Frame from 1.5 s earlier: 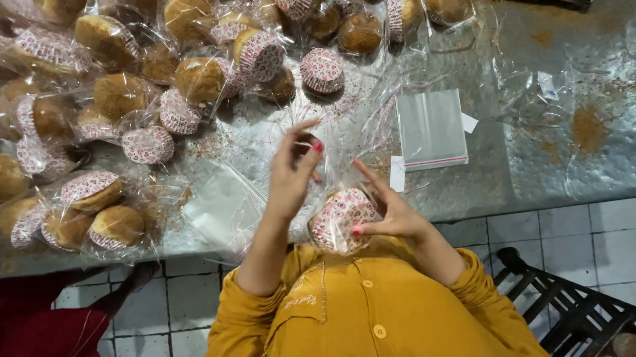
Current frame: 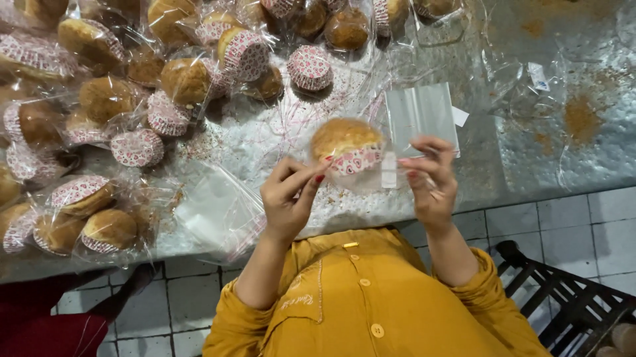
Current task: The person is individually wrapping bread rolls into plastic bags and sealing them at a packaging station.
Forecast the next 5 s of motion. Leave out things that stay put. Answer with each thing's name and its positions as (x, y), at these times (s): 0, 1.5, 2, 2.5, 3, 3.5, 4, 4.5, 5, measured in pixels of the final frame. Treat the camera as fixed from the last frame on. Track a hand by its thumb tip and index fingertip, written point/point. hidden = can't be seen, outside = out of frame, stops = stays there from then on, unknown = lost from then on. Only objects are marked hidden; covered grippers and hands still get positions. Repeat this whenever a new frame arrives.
bagged bread roll in patterned paper cup: (348, 149) (312, 181) hidden hidden hidden hidden hidden hidden hidden
bagged bread roll in patterned paper cup: (188, 80) (188, 80) (188, 80) (200, 95) (332, 201) (386, 219) (383, 224) (388, 183) (368, 148)
left hand: (319, 172)/(325, 163) (313, 189)/(293, 164) (41, 136)/(53, 139) (204, 99)/(206, 98) (310, 170)/(311, 157) (404, 150)/(413, 147) (403, 146)/(407, 144) (236, 153)/(243, 131) (332, 159)/(341, 146)
right hand: (408, 170)/(402, 163) (334, 170)/(336, 152) (329, 165)/(319, 152) (324, 181)/(325, 142) (341, 223)/(346, 137) (385, 249)/(415, 145) (380, 256)/(397, 153) (388, 203)/(436, 125) (424, 160)/(414, 153)

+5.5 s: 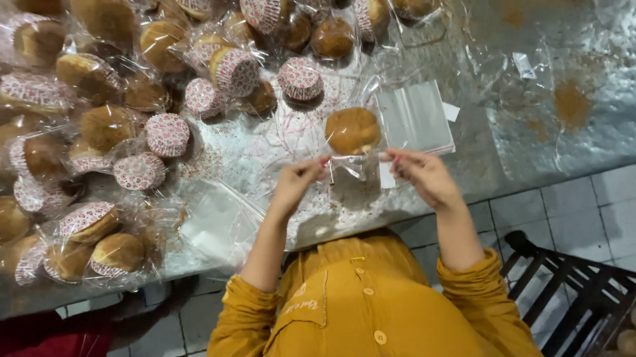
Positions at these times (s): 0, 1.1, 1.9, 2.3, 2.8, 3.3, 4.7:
bagged bread roll in patterned paper cup: (353, 132) (304, 168) hidden hidden hidden hidden hidden
bagged bread roll in patterned paper cup: (236, 71) (236, 71) (353, 81) (410, 151) (409, 172) (403, 200) (363, 87)
left hand: (324, 163)/(328, 163) (285, 181)/(283, 165) (335, 96)/(340, 104) (424, 217)/(431, 194) (402, 177)/(354, 111) (396, 137)/(401, 130) (308, 134)/(327, 130)
right hand: (399, 162)/(391, 151) (398, 148)/(391, 139) (377, 168)/(389, 123) (424, 174)/(449, 108) (413, 188)/(413, 129) (399, 217)/(407, 139) (445, 105)/(404, 112)

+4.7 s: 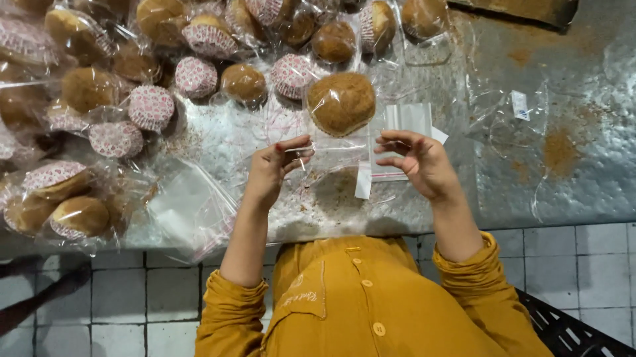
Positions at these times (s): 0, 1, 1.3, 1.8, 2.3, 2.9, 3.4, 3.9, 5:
bagged bread roll in patterned paper cup: (341, 103) (310, 183) (80, 89) hidden hidden hidden hidden hidden hidden
bagged bread roll in patterned paper cup: (243, 84) (243, 84) (243, 84) (249, 81) (263, 118) (351, 233) (366, 236) (391, 188) (373, 159)
left hand: (279, 139)/(304, 137) (297, 178)/(293, 172) (83, 107)/(78, 96) (286, 99)/(280, 94) (267, 105)/(273, 99) (354, 173)/(357, 171) (381, 167)/(383, 165) (249, 163)/(248, 157) (329, 166)/(337, 159)
right hand: (420, 137)/(384, 134) (344, 167)/(346, 155) (349, 158)/(348, 146) (366, 170)/(367, 156) (335, 182)/(351, 136) (362, 248)/(367, 167) (365, 259)/(384, 162) (401, 190)/(456, 130) (420, 181)/(420, 173)

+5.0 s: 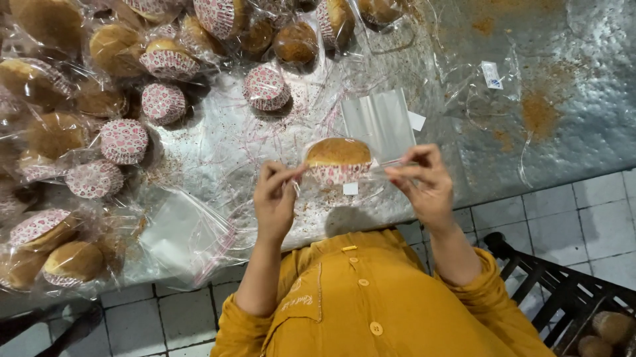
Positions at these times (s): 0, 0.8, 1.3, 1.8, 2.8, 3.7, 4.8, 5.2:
bagged bread roll in patterned paper cup: (339, 162) (319, 189) (313, 191) hidden hidden hidden hidden hidden
bagged bread roll in patterned paper cup: (266, 89) (266, 89) (266, 89) (266, 89) (330, 192) (347, 234) (343, 187) (326, 180)
left hand: (296, 177)/(303, 169) (297, 187)/(291, 169) (299, 194)/(289, 184) outside (301, 206)/(281, 161) (364, 180)/(356, 166) (292, 169)/(296, 159) (269, 175)/(281, 175)
right hand: (388, 176)/(386, 169) (351, 174)/(343, 157) (331, 175)/(331, 158) (286, 121)/(291, 130) (362, 179)/(359, 150) (345, 252)/(361, 166) (354, 192)/(377, 139) (357, 163)/(352, 158)

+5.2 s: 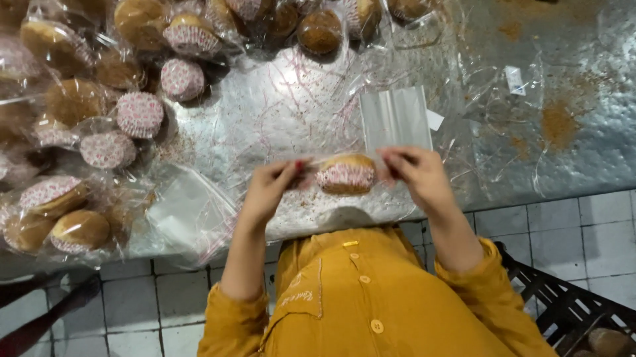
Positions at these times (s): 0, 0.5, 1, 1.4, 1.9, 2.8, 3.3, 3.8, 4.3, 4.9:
bagged bread roll in patterned paper cup: (345, 175) (334, 159) (336, 182) (285, 204) hidden hidden hidden hidden hidden hidden
bagged bread roll in patterned paper cup: (319, 34) (319, 34) (319, 34) (319, 34) (314, 35) (346, 194) (366, 224) (380, 189) (381, 179) (377, 178)
left hand: (301, 162)/(311, 163) (307, 177)/(300, 158) (313, 182)/(300, 168) (264, 194)/(259, 182) (187, 128)/(184, 113) (318, 199)/(313, 163) (381, 161)/(384, 158) (220, 146)/(220, 144) (325, 151)/(332, 142) (328, 166)/(323, 142)
right hand: (388, 158)/(383, 153) (362, 164)/(360, 145) (347, 170)/(348, 147) (357, 118)/(362, 105) (324, 33)/(320, 27) (352, 221)/(358, 145) (367, 255)/(391, 154) (379, 210)/(431, 132) (378, 197)/(430, 128) (377, 196)/(422, 127)

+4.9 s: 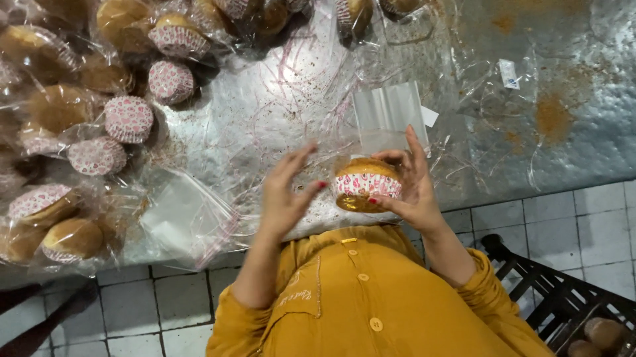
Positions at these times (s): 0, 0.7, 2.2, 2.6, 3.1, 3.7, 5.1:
bagged bread roll in patterned paper cup: (368, 184) (338, 181) (326, 189) (111, 96) hidden hidden hidden
bagged bread roll in patterned paper cup: (354, 16) (354, 16) (354, 16) (354, 16) (342, 12) (336, 178) (369, 193)
left hand: (319, 173)/(312, 148) (301, 171)/(296, 167) (314, 198)/(304, 176) (109, 130)/(110, 119) (226, 140)/(210, 120) (347, 201)/(311, 132) (223, 160)/(214, 153)
right hand: (369, 200)/(412, 129) (394, 162)/(385, 160) (342, 177)/(342, 157) (350, 93)/(372, 66) (355, 29)/(354, 26) (408, 133)/(352, 117) (378, 208)/(408, 125)

